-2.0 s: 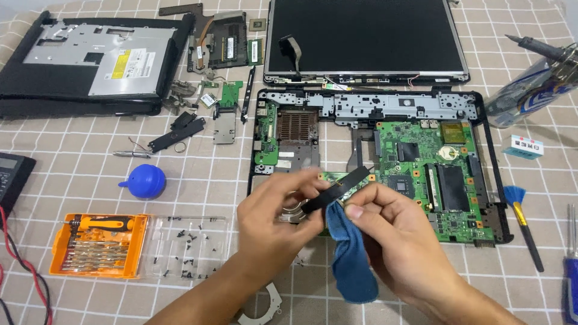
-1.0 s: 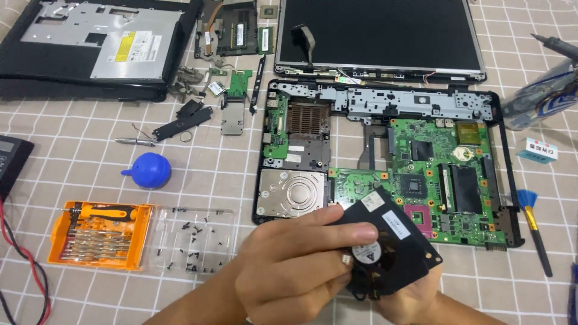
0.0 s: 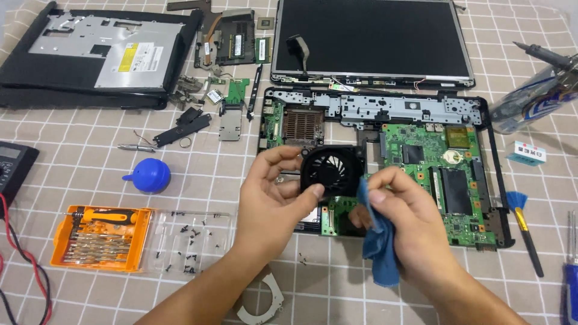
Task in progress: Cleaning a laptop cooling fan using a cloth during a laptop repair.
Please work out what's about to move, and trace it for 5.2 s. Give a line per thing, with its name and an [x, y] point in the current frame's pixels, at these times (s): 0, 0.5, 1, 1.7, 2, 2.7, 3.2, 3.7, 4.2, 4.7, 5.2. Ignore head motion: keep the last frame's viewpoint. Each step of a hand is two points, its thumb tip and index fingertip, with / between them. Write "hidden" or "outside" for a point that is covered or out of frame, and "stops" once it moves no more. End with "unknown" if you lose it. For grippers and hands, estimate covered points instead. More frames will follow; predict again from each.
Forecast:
black laptop cooling fan: [331, 172] [336, 177] [339, 180] [356, 186] [368, 218] [374, 230] [363, 210] [282, 136] [326, 168] [332, 177] [339, 182]
blue cleaning cloth: [379, 239] [363, 233] [357, 235] [359, 253] [345, 277] [343, 285] [348, 272] [360, 235] [363, 229] [354, 236] [356, 236]
left hand: [318, 189]/[297, 155] [326, 195]/[318, 160] [329, 195]/[323, 166] [328, 203]/[330, 199] [338, 258]/[336, 255] [329, 263]/[331, 263] [327, 232]/[324, 234] [277, 163]/[250, 150] [314, 177]/[294, 141] [326, 193]/[325, 151] [330, 200]/[336, 168]
right hand: [370, 194]/[369, 199] [357, 194]/[360, 203] [348, 201]/[351, 206] [349, 212]/[353, 217] [358, 250]/[356, 217] [370, 259]/[377, 216] [360, 237]/[364, 205] [369, 197]/[372, 211] [368, 192]/[367, 200] [353, 204]/[355, 208] [357, 205]/[354, 209]

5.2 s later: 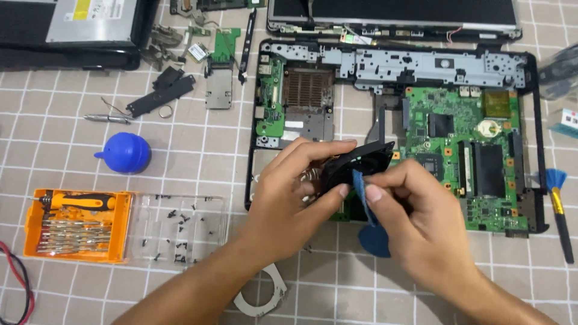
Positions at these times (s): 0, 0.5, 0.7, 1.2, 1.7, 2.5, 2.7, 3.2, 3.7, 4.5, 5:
black laptop cooling fan: [354, 165] [358, 173] [358, 175] [361, 178] [349, 163] [358, 168] [360, 170] [364, 178] [378, 178] [353, 172] [359, 173]
blue cleaning cloth: [370, 226] [377, 229] [380, 229] [392, 227] [388, 203] [379, 227] [376, 226] [376, 228] [389, 250] [382, 238] [380, 234]
left hand: [342, 187]/[351, 148] [344, 192]/[359, 160] [346, 190]/[358, 157] [346, 197]/[362, 157] [342, 182]/[341, 141] [346, 191]/[350, 159] [347, 192]/[352, 164] [345, 190]/[351, 171] [333, 187]/[350, 177] [344, 195]/[332, 165] [350, 198]/[339, 168]
right hand: [372, 190]/[368, 193] [371, 188]/[378, 204] [374, 186]/[382, 203] [382, 201]/[384, 204] [398, 175]/[397, 166] [382, 185]/[385, 187] [382, 184]/[385, 190] [379, 188]/[390, 199] [384, 190]/[390, 207] [384, 192]/[388, 205] [379, 192]/[384, 203]

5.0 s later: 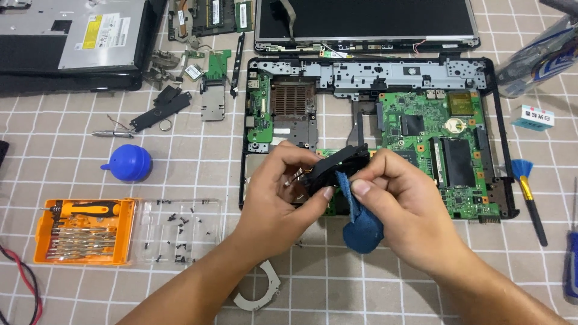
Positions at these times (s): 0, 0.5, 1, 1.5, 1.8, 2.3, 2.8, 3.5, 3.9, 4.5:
black laptop cooling fan: [336, 167] [336, 169] [340, 170] [340, 169] [339, 169] [344, 168] [308, 140] [344, 171] [345, 172] [316, 153]
blue cleaning cloth: [359, 222] [355, 220] [352, 221] [354, 220] [352, 221] [353, 231] [359, 227] [352, 232] [354, 238] [376, 191]
left hand: [330, 190]/[318, 163] [329, 187]/[323, 164] [327, 191]/[326, 165] [328, 190]/[330, 164] [329, 189]/[326, 170] [310, 181]/[331, 170] [304, 165]/[281, 140] [329, 189]/[324, 173] [323, 181]/[327, 179] [313, 171]/[303, 132]
right hand: [356, 184]/[362, 194] [350, 190]/[356, 196] [351, 191]/[356, 197] [350, 185]/[358, 195] [348, 186]/[356, 197] [349, 180]/[349, 193] [359, 181]/[363, 196] [350, 189]/[357, 202] [355, 185]/[357, 201] [378, 156]/[375, 131]

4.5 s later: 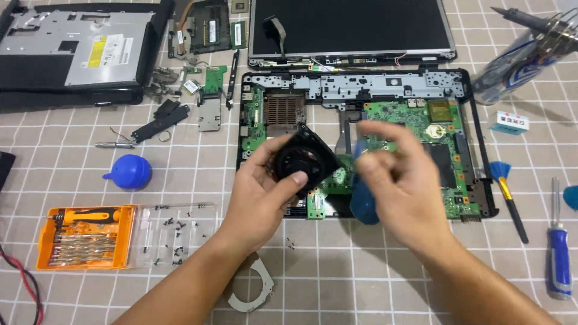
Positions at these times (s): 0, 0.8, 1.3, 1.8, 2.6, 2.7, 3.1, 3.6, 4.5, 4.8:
black laptop cooling fan: [305, 160] [311, 204] [357, 279] outside [365, 297] [367, 298] [358, 278] [362, 285] [372, 303] [372, 303]
blue cleaning cloth: [363, 194] [374, 179] [424, 278] [441, 274] [432, 254] [432, 254] [432, 254] [440, 254] [441, 232] [444, 231]
blue spray bottle: [572, 196] [572, 196] [572, 196] [572, 196] [572, 196] [572, 196] outside outside [478, 264] [482, 267]
left hand: [302, 176]/[293, 140] [322, 199]/[315, 162] [349, 260]/[338, 202] [357, 301]/[332, 254] [362, 298]/[329, 266] [364, 308]/[335, 264] [365, 310]/[336, 260] [432, 272]/[435, 243] [461, 228]/[452, 219] [463, 227]/[456, 219]
right hand: [360, 160]/[359, 138] [390, 153]/[373, 137] [462, 270]/[435, 266] [444, 276]/[423, 242] outside outside outside outside/[548, 248] [486, 283]/[500, 229] [487, 283]/[497, 229]

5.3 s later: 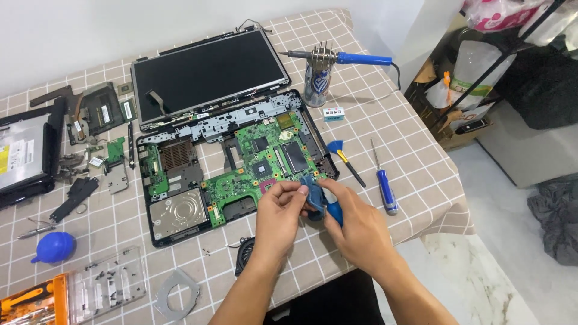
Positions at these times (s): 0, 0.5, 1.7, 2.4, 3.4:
blue cleaning cloth: [312, 197] [311, 196] [256, 242] [263, 262] [276, 257]
blue spray bottle: [333, 209] [371, 187] [396, 175] stops
metal tweezers: [314, 226] [314, 226] [334, 236] [276, 255] [288, 247]
left hand: [305, 189]/[305, 189] [299, 189]/[301, 187] [237, 247]/[225, 235] [244, 267]/[237, 248] [252, 267]/[238, 243]
right hand: [326, 216]/[321, 183] [354, 188]/[374, 157] [339, 237]/[333, 238] [273, 251]/[271, 255] [285, 244]/[288, 246]

